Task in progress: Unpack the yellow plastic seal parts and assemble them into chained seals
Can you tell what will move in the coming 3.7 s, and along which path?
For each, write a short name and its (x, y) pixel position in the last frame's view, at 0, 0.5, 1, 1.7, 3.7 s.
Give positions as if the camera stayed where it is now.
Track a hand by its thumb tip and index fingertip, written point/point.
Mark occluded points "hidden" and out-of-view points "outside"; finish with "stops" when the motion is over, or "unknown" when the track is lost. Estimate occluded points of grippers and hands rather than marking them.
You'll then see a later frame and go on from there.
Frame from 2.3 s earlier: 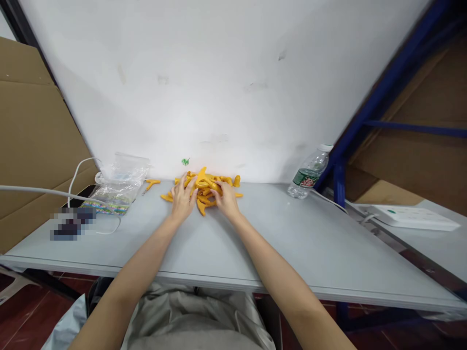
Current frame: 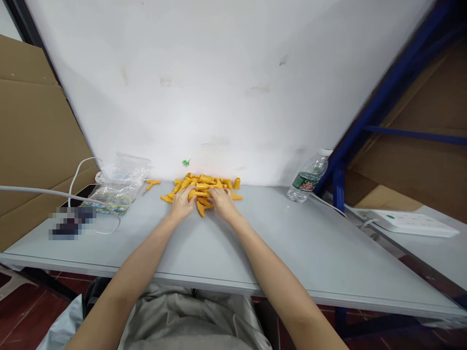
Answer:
yellow T-shaped handle with metal spiral: (192, 194) (192, 196) (193, 196) (191, 194) (169, 180)
yellow plastic sleeve: (204, 194) (206, 194) (205, 194) (203, 196) (245, 185)
left hand: (195, 195)/(197, 188) (200, 196)/(196, 193) (193, 198)/(194, 192) (187, 195)/(191, 189) (174, 191)/(173, 181)
right hand: (210, 197)/(205, 194) (213, 194)/(208, 196) (213, 194)/(206, 193) (204, 199)/(201, 195) (245, 188)/(246, 185)

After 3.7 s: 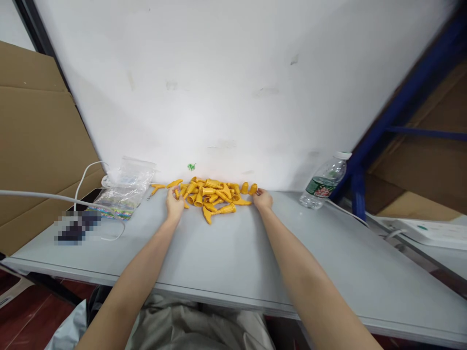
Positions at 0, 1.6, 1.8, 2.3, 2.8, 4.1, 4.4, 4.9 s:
yellow T-shaped handle with metal spiral: (174, 185) (158, 184) stops
yellow T-shaped handle with metal spiral: hidden hidden hidden hidden (242, 191) (194, 194) stops
yellow plastic sleeve: hidden hidden hidden (241, 199) (239, 177) (213, 191) (214, 192) (216, 193)
left hand: (180, 195)/(179, 186) (159, 194)/(162, 188) (162, 191)/(165, 185) (177, 186)/(177, 180) (194, 195)/(197, 191) (195, 196)/(195, 187) stops
right hand: (253, 193)/(254, 190) (239, 200)/(239, 200) (238, 201)/(240, 198) (238, 201)/(239, 204) (237, 188)/(239, 191) (220, 187)/(221, 194) (219, 199)/(218, 189) (222, 196)/(218, 188)

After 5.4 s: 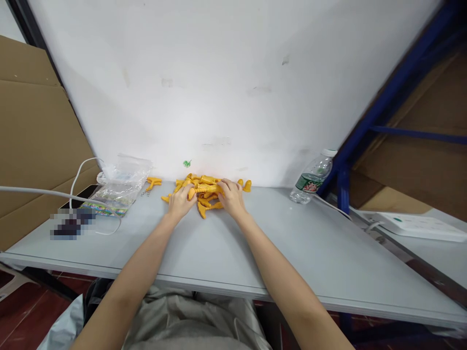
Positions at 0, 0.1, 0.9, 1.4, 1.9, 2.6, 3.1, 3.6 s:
yellow T-shaped handle with metal spiral: (192, 193) (191, 193) (179, 190) (176, 185) (173, 183) (155, 176) (156, 180) (156, 181)
yellow plastic sleeve: (210, 189) (209, 189) (263, 187) (253, 185) stops
left hand: (193, 195)/(193, 187) (193, 195)/(193, 187) (183, 190)/(182, 188) (177, 191)/(179, 188) (177, 193)/(176, 184) (161, 186)/(162, 175) (158, 191)/(163, 184) (157, 191)/(162, 186)
right hand: (220, 191)/(215, 184) (217, 192)/(213, 184) (259, 190)/(262, 190) (249, 188)/(252, 188) (251, 190)/(252, 189) (258, 194)/(260, 187) (257, 196)/(256, 190) (254, 194)/(254, 191)

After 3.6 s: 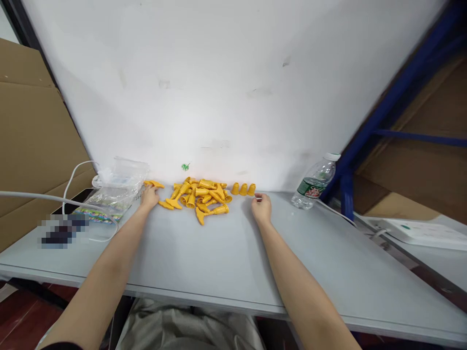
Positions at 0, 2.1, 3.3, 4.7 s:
left hand: (155, 195)/(159, 190) (92, 215)/(63, 208) (88, 216)/(68, 206) (210, 195)/(209, 191)
right hand: (254, 199)/(254, 196) (253, 199)/(253, 196) (252, 198)/(251, 196) (213, 192)/(210, 190)

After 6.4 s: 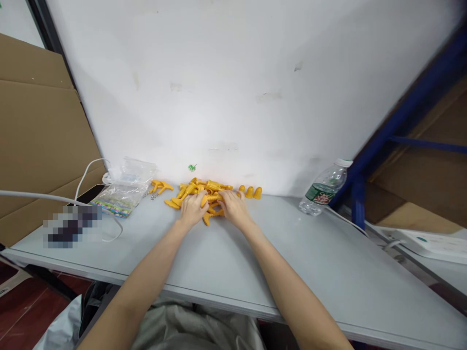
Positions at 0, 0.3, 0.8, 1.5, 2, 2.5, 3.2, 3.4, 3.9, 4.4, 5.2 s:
yellow T-shaped handle with metal spiral: (204, 199) (203, 200) (202, 202) (196, 194) (182, 193) (181, 189) (168, 179) (160, 177) (160, 182) stops
yellow plastic sleeve: (215, 197) (215, 198) (218, 200) (266, 197) (271, 197) (268, 193) stops
left hand: (204, 201)/(206, 193) (203, 202)/(206, 194) (208, 206)/(207, 201) (199, 197)/(198, 194) (188, 192)/(186, 191) (186, 192)/(185, 186) (174, 188)/(176, 180) (162, 189)/(166, 182) (160, 191)/(164, 188) unknown
right hand: (221, 199)/(215, 194) (220, 199)/(215, 197) (223, 198)/(217, 198) (261, 196)/(265, 195) (266, 197)/(268, 197) (265, 192)/(268, 194) (263, 199)/(269, 193) (262, 200)/(265, 193) (258, 202)/(259, 194) (251, 201)/(250, 193) (250, 201)/(248, 193)

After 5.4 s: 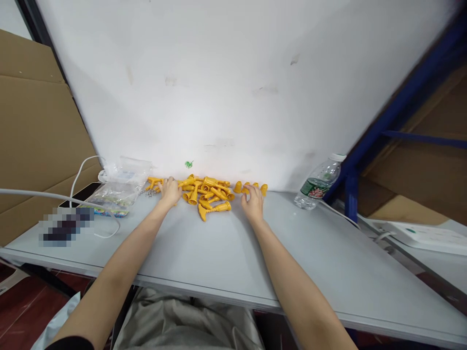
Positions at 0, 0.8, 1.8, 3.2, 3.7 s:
yellow T-shaped handle with metal spiral: (177, 193) (194, 192) (187, 193) (157, 178) (156, 180)
yellow plastic sleeve: (188, 182) (207, 194) (230, 189) hidden hidden
left hand: (180, 187)/(181, 188) (200, 196)/(200, 187) (187, 192)/(189, 187) (160, 187)/(163, 179) (158, 191)/(162, 184)
right hand: (244, 194)/(241, 185) (214, 196)/(210, 192) (230, 190)/(223, 187) (242, 199)/(239, 200) (242, 201)/(239, 200)

